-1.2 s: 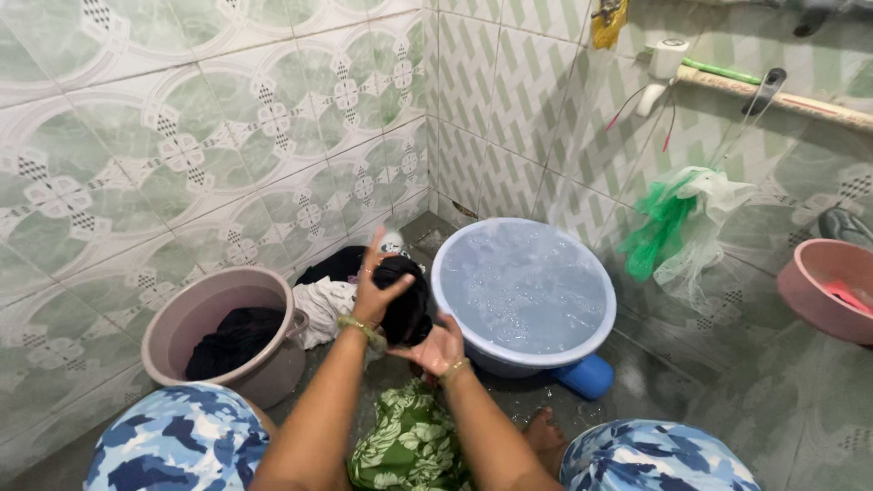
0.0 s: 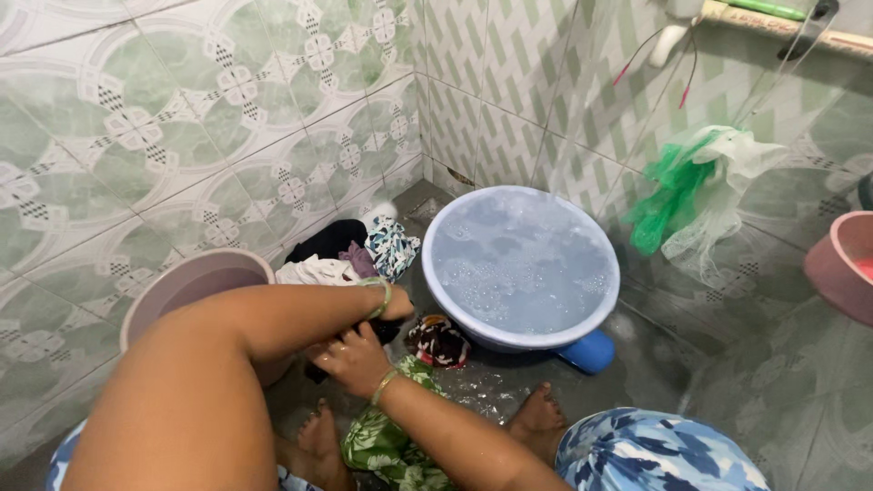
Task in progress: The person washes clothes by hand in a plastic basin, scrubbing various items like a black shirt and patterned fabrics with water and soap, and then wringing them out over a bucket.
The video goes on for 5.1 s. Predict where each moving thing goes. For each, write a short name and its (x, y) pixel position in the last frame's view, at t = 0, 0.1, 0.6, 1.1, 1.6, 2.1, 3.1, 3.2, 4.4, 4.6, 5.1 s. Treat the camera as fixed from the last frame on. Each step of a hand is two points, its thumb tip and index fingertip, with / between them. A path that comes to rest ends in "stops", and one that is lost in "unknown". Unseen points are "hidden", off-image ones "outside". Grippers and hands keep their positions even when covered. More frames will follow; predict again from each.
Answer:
black garment: (366, 337) (364, 334) (208, 257) (221, 317) stops
thin white cloth with pale green print: hidden hidden (357, 304) (362, 307) (366, 296) (345, 211) (495, 254) (468, 254) (519, 243) (504, 273) (493, 311)
left hand: (401, 316)/(400, 314) (405, 307)/(407, 305) (213, 208)/(197, 213) (380, 288)/(360, 271) (381, 312)/(362, 301) (341, 192)/(343, 193) (475, 219)/(479, 205) (410, 255)/(408, 233) (471, 180)/(471, 147) (479, 275)/(483, 243) (496, 303)/(495, 296)
right hand: (325, 360)/(309, 346) (332, 368)/(319, 355) (450, 286)/(467, 276) (461, 289)/(466, 296) (461, 290)/(467, 300) (456, 292)/(462, 302) (478, 274)/(475, 273) (485, 279)/(477, 263) (578, 215)/(581, 214) (524, 270)/(536, 263) (492, 294)/(498, 294)

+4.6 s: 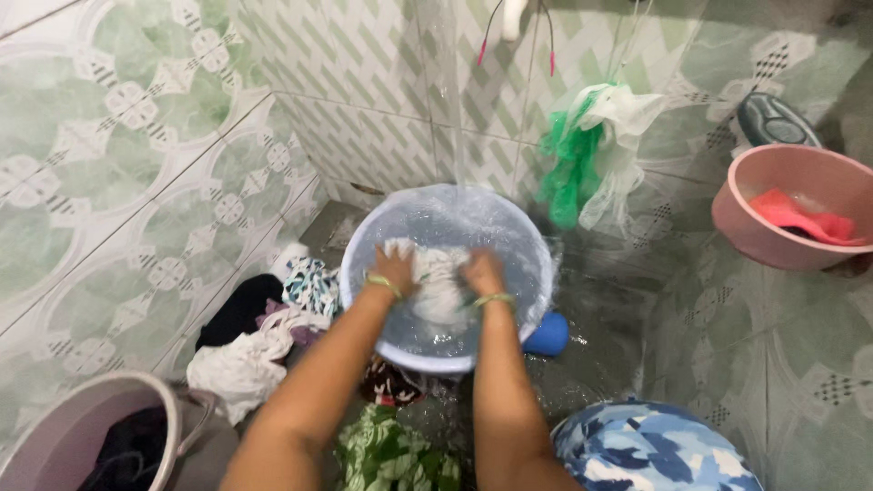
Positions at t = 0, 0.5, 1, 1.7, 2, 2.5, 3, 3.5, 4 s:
thin white cloth with pale green print: (436, 280) (441, 316) (431, 291) (434, 313) (404, 269) (423, 285) (442, 318) (441, 308) (433, 300)
left hand: (416, 284)/(410, 247) (445, 302)/(443, 294) (410, 252)/(405, 244) (432, 273)/(427, 275) (377, 182)/(371, 170) (378, 215)/(378, 203) (437, 327)/(435, 307) (438, 282)/(436, 260) (424, 274)/(422, 259)
right hand: (461, 263)/(472, 250) (438, 296)/(446, 292) (468, 262)/(501, 245) (436, 279)/(436, 263) (428, 275)/(430, 262) (507, 208)/(514, 202) (448, 307)/(454, 303) (444, 269)/(447, 266) (418, 278)/(434, 242)

